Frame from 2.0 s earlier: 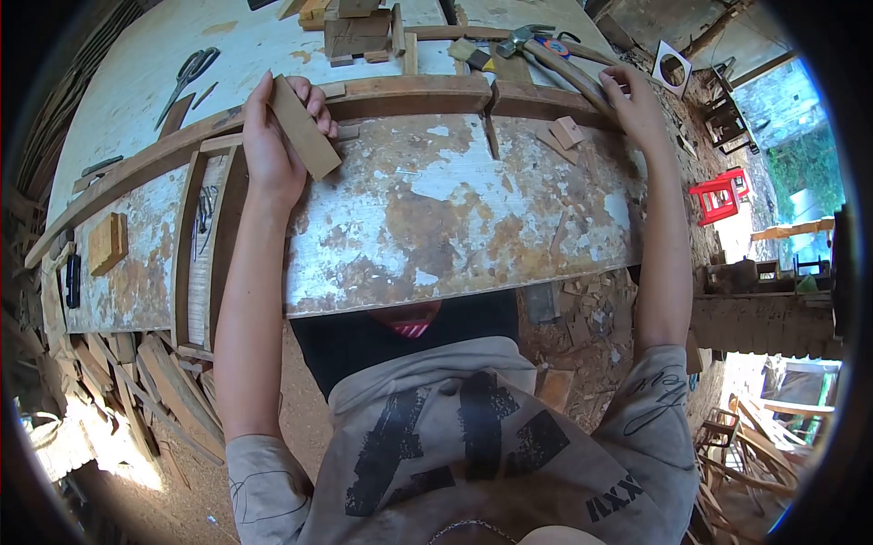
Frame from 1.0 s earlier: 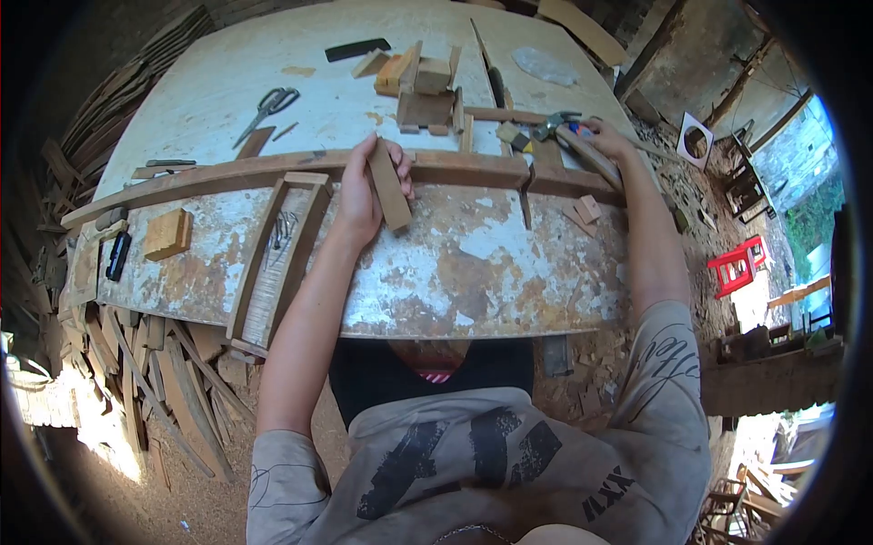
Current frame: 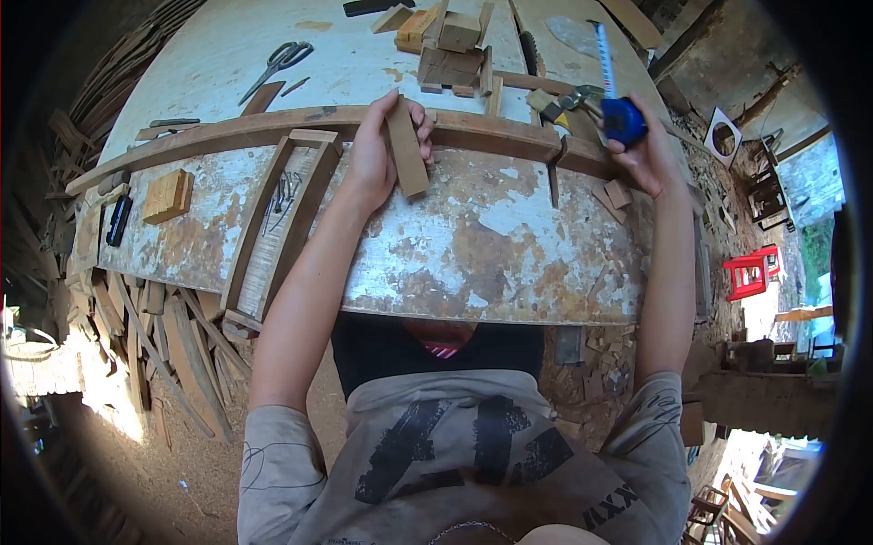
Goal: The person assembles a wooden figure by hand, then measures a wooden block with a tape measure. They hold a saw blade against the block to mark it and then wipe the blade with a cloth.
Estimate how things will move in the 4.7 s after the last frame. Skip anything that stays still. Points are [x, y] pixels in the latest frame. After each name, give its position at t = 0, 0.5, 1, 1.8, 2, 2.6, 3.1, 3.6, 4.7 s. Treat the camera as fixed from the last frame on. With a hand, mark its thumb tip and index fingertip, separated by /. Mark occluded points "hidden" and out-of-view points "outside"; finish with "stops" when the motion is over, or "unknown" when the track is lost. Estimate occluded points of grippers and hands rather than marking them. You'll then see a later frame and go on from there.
flat rectangular wooden block: [406, 147] [406, 148] [407, 116] stops
blue tape measure: [622, 120] [541, 110] [545, 103] [546, 102] [543, 102] [538, 103] [537, 104] [536, 104] [565, 97]
assembled wooden figure: [453, 57] [453, 57] [451, 48] [481, 28] [481, 23] [486, 26] [487, 27] [488, 28] [489, 45]
left hand: [392, 92]/[414, 122] [394, 92]/[416, 122] [442, 61]/[408, 70] [469, 38]/[445, 18] [472, 34]/[445, 17] [477, 31]/[467, 14] [478, 32]/[462, 12] [477, 33]/[459, 15] [474, 57]/[450, 42]
right hand: [634, 95]/[608, 108] [545, 77]/[533, 106] [556, 69]/[534, 90] [568, 77]/[544, 85] [561, 77]/[545, 89] [553, 77]/[543, 89] [547, 78]/[543, 88] [545, 78]/[543, 89] [587, 78]/[563, 87]

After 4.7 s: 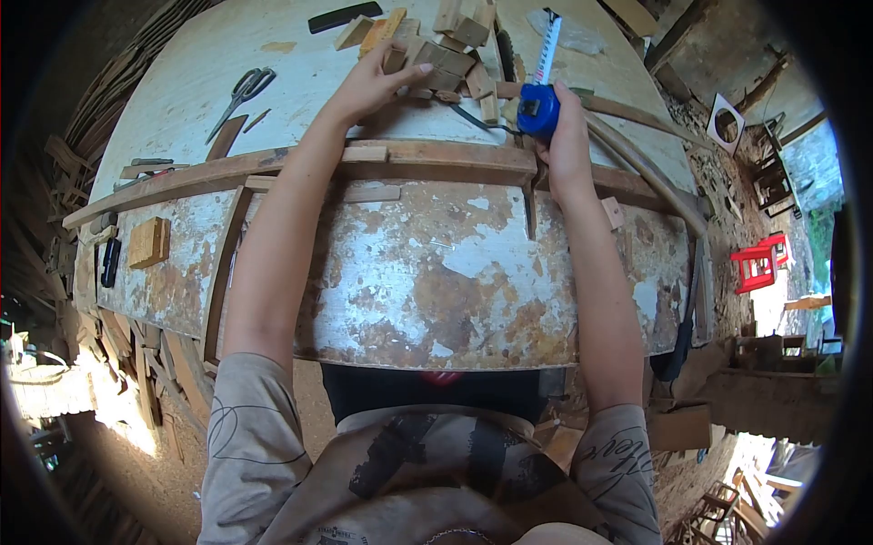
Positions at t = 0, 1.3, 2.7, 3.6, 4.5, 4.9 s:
flat rectangular wooden block: [362, 154] [343, 44] [655, 344] [641, 306] [636, 296] [638, 298]
blue tape measure: [537, 110] [646, 423] [629, 394] [649, 366] [644, 358] [644, 358]
assembled wooden figure: [445, 57] [416, 68] stops
left hand: [432, 72]/[409, 55] outside [686, 326]/[681, 325] [659, 266]/[656, 277] [653, 257]/[652, 270] [655, 258]/[654, 269]
right hand: [563, 86]/[536, 97] [669, 418]/[661, 400] [638, 380]/[640, 372] [641, 362]/[655, 361] [694, 338]/[703, 343] [693, 349]/[697, 347]

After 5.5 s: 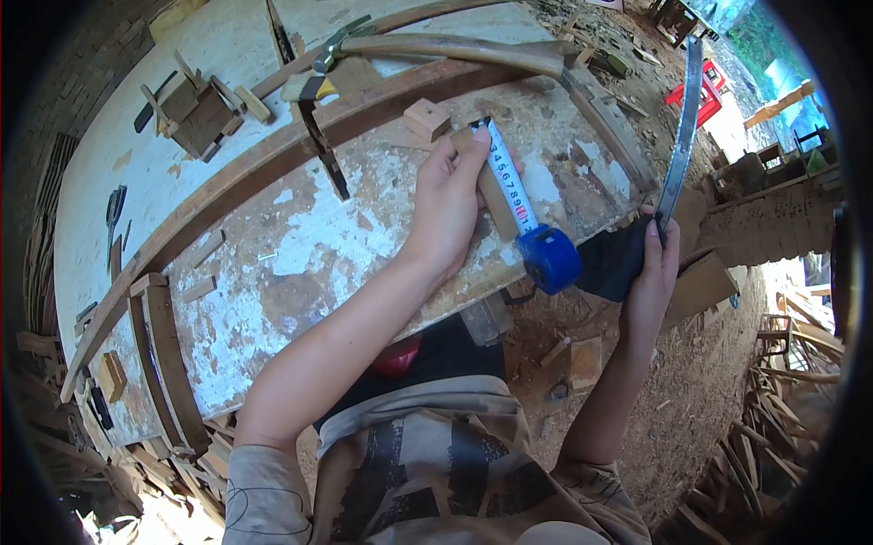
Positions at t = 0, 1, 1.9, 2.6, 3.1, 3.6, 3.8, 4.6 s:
long metal saw blade: [685, 136] [666, 161] [593, 190] [588, 195] [591, 194] [588, 195] stops
black cloth: [614, 262] [670, 283] [678, 177] [668, 169] [667, 169] [660, 170] stops
right hand: [653, 225]/[640, 211] [725, 233]/[701, 260] [675, 127]/[695, 165] [666, 121]/[686, 156] [663, 121]/[688, 158] [655, 121]/[681, 158] [652, 119]/[680, 157] [647, 116]/[673, 155]

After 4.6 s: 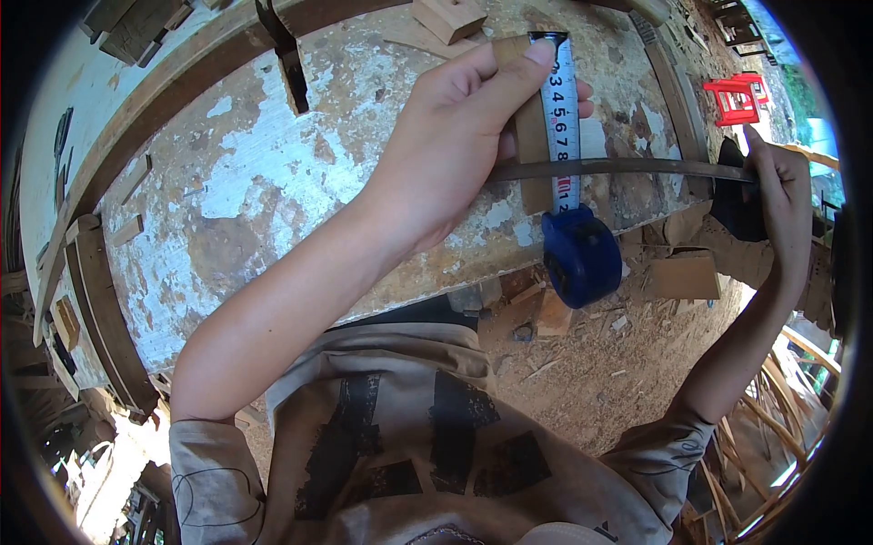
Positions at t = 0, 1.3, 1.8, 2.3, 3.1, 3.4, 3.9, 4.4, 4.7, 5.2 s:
flat rectangular wooden block: [529, 127] [321, 14] [201, 146] [129, 296] [147, 312] [157, 307] [161, 303] [138, 291] [142, 311] [121, 298]
blue tape measure: [581, 256] [437, 148] [400, 147] stops
long metal saw blade: [630, 165] [510, 15] [390, 79] [368, 152] [378, 171] [382, 175] [399, 166] hidden hidden [78, 218]
black cloth: [737, 193] [699, 102] [624, 114] [596, 177] [597, 209] [588, 207] [611, 206] [638, 190] [445, 345] [283, 389]
left hand: [540, 43]/[569, 77] outside [131, 82]/[205, 58] [38, 257]/[96, 170] [52, 285]/[112, 186] [60, 277]/[128, 184] [68, 273]/[133, 184] [61, 265]/[101, 192] [96, 295]/[146, 217] [133, 325]/[163, 301]
right hand: [747, 130]/[752, 185] outside/[702, 70] outside/[632, 63] [585, 17]/[615, 114] [597, 54]/[629, 152] [590, 58]/[623, 150] [597, 59]/[626, 144] [748, 59]/[659, 69] [507, 164]/[404, 126] [222, 333]/[208, 250]

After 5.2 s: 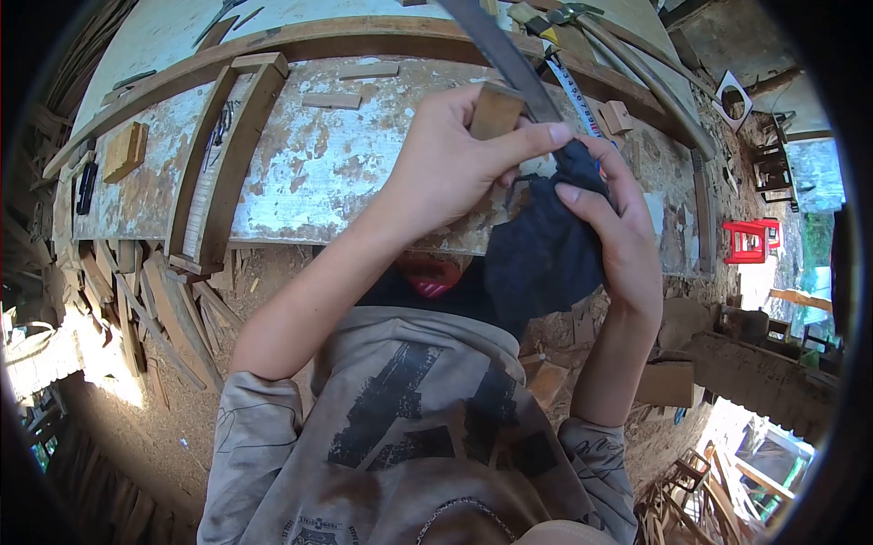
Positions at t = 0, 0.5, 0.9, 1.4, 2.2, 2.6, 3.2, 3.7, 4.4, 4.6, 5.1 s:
flat rectangular wooden block: [494, 117] [472, 135] [429, 119] [435, 141] [445, 148] [418, 128] [446, 175] [425, 142] [388, 158] [381, 168] [410, 210]
long metal saw blade: [507, 57] [431, 73] [437, 76] [438, 93] [413, 94] [435, 77] [447, 112] [427, 92] [422, 111] [406, 118] [398, 152]
black cloth: [543, 245] [538, 236] [538, 184] [580, 161] [613, 128] [520, 205] [587, 199] [569, 192] [556, 237] [565, 200] [566, 205]
left hand: [567, 137]/[539, 145] [550, 133]/[523, 138] [507, 104]/[485, 117] [522, 160]/[480, 173] [504, 165]/[488, 171] [499, 105]/[483, 143] [537, 162]/[515, 207] [509, 130]/[498, 171] [489, 162]/[475, 201] [478, 172]/[447, 220] [479, 224]/[417, 273]
right hand: [569, 182]/[561, 147] [571, 160]/[576, 141] [529, 196]/[547, 151] [603, 149]/[578, 116] [666, 161]/[684, 95] [467, 319]/[454, 301] [562, 216]/[538, 177] [498, 248]/[493, 234] [593, 212]/[469, 194] [662, 181]/[574, 126] [625, 154]/[581, 128]

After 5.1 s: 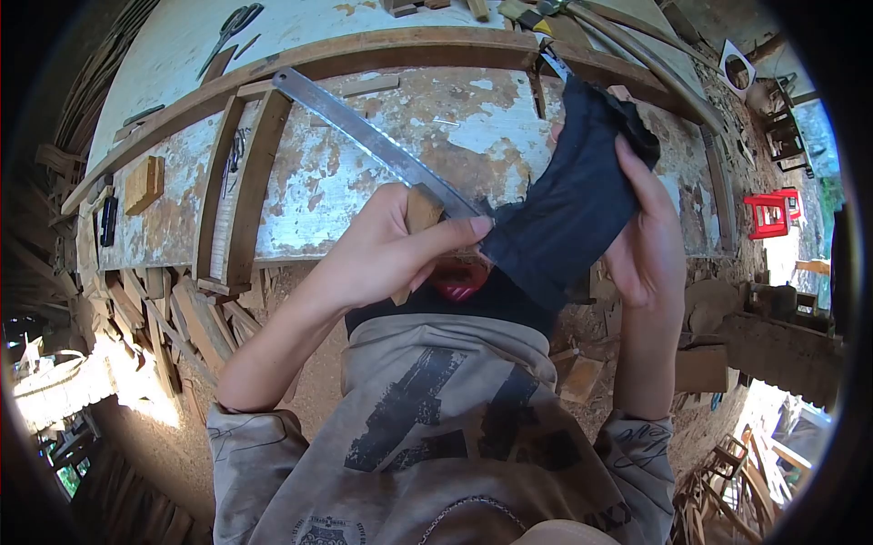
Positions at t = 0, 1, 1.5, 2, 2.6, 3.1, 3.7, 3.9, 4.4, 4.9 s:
flat rectangular wooden block: [420, 218] [414, 172] [410, 167] [370, 184] [375, 183] [356, 204] [385, 203] [383, 195] [386, 186] [392, 180]
long metal saw blade: [402, 163] [426, 125] [420, 121] [386, 130] [390, 140] [359, 155] [374, 155] [385, 151] [382, 146] [383, 141]
black cloth: [573, 198] [512, 253] [506, 245] [523, 249] [528, 238] [501, 231] [472, 261] [483, 241] [517, 234] [532, 227]
left hand: [488, 225]/[432, 278] [488, 175]/[448, 230] [482, 180]/[460, 217] [465, 172]/[404, 247] [455, 168]/[412, 235] [430, 189]/[426, 226] [445, 197]/[434, 233] [446, 188]/[431, 229] [458, 182]/[438, 229] [467, 175]/[450, 235]
right hand: [625, 139]/[578, 118] [439, 320]/[423, 296] [457, 299]/[439, 270] [492, 273]/[480, 240] [492, 258]/[470, 219] [573, 196]/[450, 208] [447, 305]/[427, 260] [438, 303]/[418, 275] [472, 281]/[455, 233] [483, 274]/[469, 226]

